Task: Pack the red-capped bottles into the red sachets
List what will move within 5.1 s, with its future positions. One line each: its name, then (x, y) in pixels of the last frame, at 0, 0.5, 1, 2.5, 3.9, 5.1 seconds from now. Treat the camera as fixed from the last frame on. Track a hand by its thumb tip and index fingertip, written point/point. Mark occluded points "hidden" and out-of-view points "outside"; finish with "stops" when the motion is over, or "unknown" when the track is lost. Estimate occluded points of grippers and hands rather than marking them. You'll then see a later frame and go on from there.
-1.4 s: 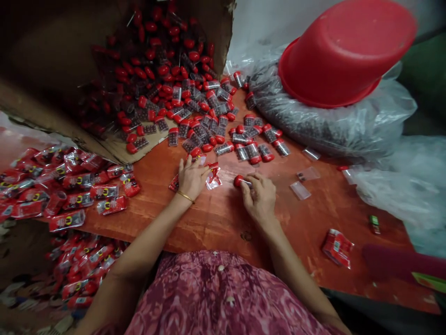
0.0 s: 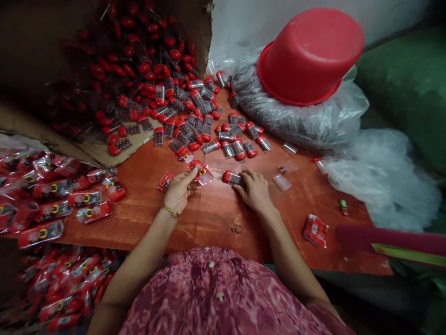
red-capped bottle: (232, 178) (226, 189) (230, 191) (204, 186) hidden hidden
red printed sachet: (200, 172) (199, 173) (199, 174) (192, 174) (75, 213) (75, 213)
red-capped bottle: (238, 149) (238, 149) (238, 149) (238, 149) (229, 181) (236, 183)
left hand: (200, 167)/(197, 174) (197, 168)/(197, 173) (197, 168)/(196, 173) (208, 180)/(208, 179) (201, 170)/(203, 169) (203, 167)/(203, 176)
right hand: (234, 183)/(239, 175) (237, 196)/(231, 187) (229, 198)/(232, 188) (201, 194)/(202, 179) (221, 182)/(218, 180) (210, 171)/(211, 182)

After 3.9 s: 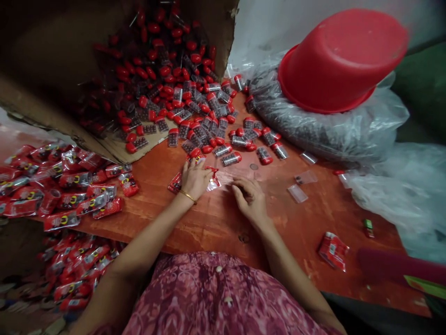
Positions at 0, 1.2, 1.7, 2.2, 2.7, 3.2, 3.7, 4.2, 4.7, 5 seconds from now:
red-capped bottle: (241, 187) (248, 190) (243, 185) (247, 194) (239, 201) (236, 204) (233, 209) (232, 203) (228, 196) (219, 192)
red printed sachet: (212, 177) (218, 171) (214, 175) (212, 177) (210, 181) (210, 182) (210, 186) (213, 184) (215, 183) (209, 182)
left hand: (212, 173)/(214, 172) (215, 171)/(214, 180) (216, 177)/(209, 186) (217, 176)/(210, 185) (215, 177)/(212, 188) (214, 178)/(212, 189) (217, 180)/(212, 198) (226, 189)/(222, 188) (227, 190)/(224, 188) (225, 187)/(226, 195)
right hand: (233, 187)/(229, 185) (222, 175)/(222, 187) (244, 189)/(240, 181) (243, 198)/(254, 197) (244, 204)/(239, 200) (241, 208)/(236, 204) (238, 212)/(234, 207) (238, 203)/(234, 199) (228, 201)/(225, 197) (223, 197)/(222, 196)

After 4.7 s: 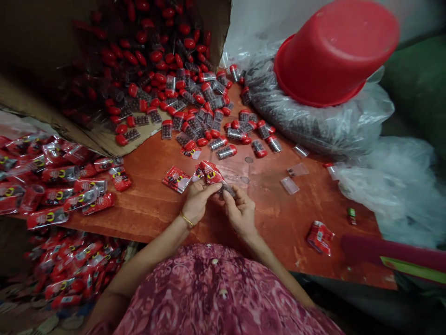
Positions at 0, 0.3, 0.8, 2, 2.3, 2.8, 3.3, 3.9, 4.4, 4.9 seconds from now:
red-capped bottle: (224, 189) (215, 184) (201, 182) hidden hidden hidden hidden hidden hidden hidden
red printed sachet: (211, 175) (206, 174) (190, 173) (96, 185) stops
red-capped bottle: (226, 152) (226, 152) (226, 152) (231, 177) (231, 176) (231, 176) (229, 178) (229, 199) (221, 199) (216, 190)
left hand: (224, 182)/(220, 181) (221, 180)/(222, 187) (204, 175)/(208, 185) (206, 178)/(208, 176) (208, 170)/(211, 167) (209, 180)/(207, 184) (201, 173)/(198, 178) (201, 173)/(198, 179) (211, 180)/(209, 181) (218, 183)/(214, 184)
right hand: (224, 193)/(221, 190) (219, 190)/(218, 189) (208, 191)/(207, 185) (228, 184)/(226, 183) (218, 178)/(215, 176) (210, 180)/(213, 193) (226, 181)/(235, 179) (237, 198)/(227, 197) (226, 199)/(219, 201) (224, 190)/(217, 190)

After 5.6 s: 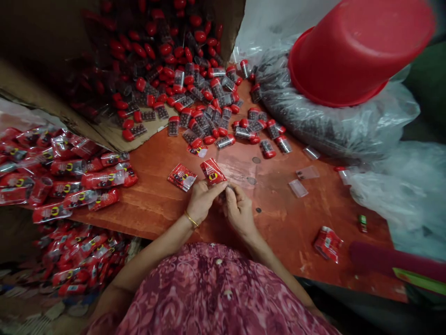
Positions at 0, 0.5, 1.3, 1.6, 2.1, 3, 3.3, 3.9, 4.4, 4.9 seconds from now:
red-capped bottle: (221, 185) (221, 183) (221, 184) (220, 183) (235, 186) (231, 192) (230, 193) (230, 194) (229, 188) (229, 181)
red printed sachet: (213, 172) (214, 167) (210, 170) (210, 169) (205, 166) (211, 173) (211, 175) (210, 173) (213, 172) (215, 169)
left hand: (228, 181)/(224, 188) (225, 179)/(223, 188) (218, 176)/(219, 186) (216, 175)/(218, 187) (200, 155)/(198, 165) (210, 164)/(209, 172) (211, 165)/(209, 173) (211, 163)/(210, 172) (226, 176)/(219, 174) (225, 174)/(222, 173)
right hand: (227, 188)/(220, 187) (227, 187)/(224, 189) (226, 187)/(224, 186) (228, 186)/(225, 185) (246, 194)/(243, 186) (240, 204)/(235, 197) (239, 205)/(234, 197) (239, 205)/(235, 200) (234, 200)/(229, 191) (235, 193)/(232, 182)

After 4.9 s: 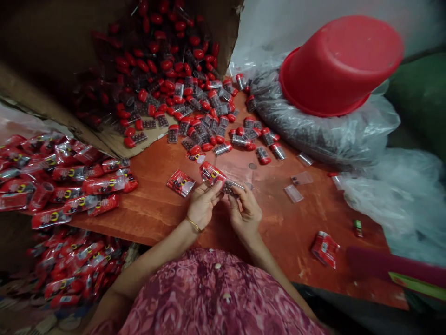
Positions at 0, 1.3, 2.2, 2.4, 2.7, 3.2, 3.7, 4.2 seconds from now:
red printed sachet: (213, 175) (208, 175) (209, 173) (214, 176) (208, 170) (220, 175) (224, 176) (231, 178)
left hand: (222, 179)/(220, 179) (216, 175)/(213, 182) (223, 179)/(224, 181) (229, 183)/(229, 188) (225, 179)/(226, 178) (233, 188)/(238, 188) (236, 189)/(234, 194) (245, 191)/(244, 198)
right hand: (232, 198)/(229, 187) (228, 201)/(230, 185) (224, 203)/(229, 187) (225, 203)/(233, 188) (227, 198)/(224, 194) (234, 195)/(230, 207) (234, 197)/(229, 202) (236, 198)/(231, 206)

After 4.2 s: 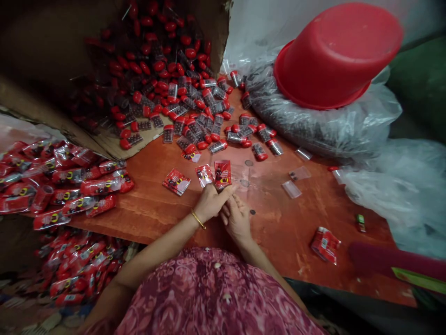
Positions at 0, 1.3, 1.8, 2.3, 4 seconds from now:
red printed sachet: (223, 175) (232, 185) (234, 189) (230, 187) (82, 186)
red-capped bottle: (259, 152) (259, 152) (259, 152) (259, 152) (248, 160)
left hand: (237, 187)/(237, 194) (228, 193)/(230, 186) (229, 193)/(230, 181) (226, 190)/(225, 185) (109, 203)/(100, 184)
right hand: (228, 194)/(225, 203) (230, 192)/(226, 189) (233, 191)/(226, 186) unknown

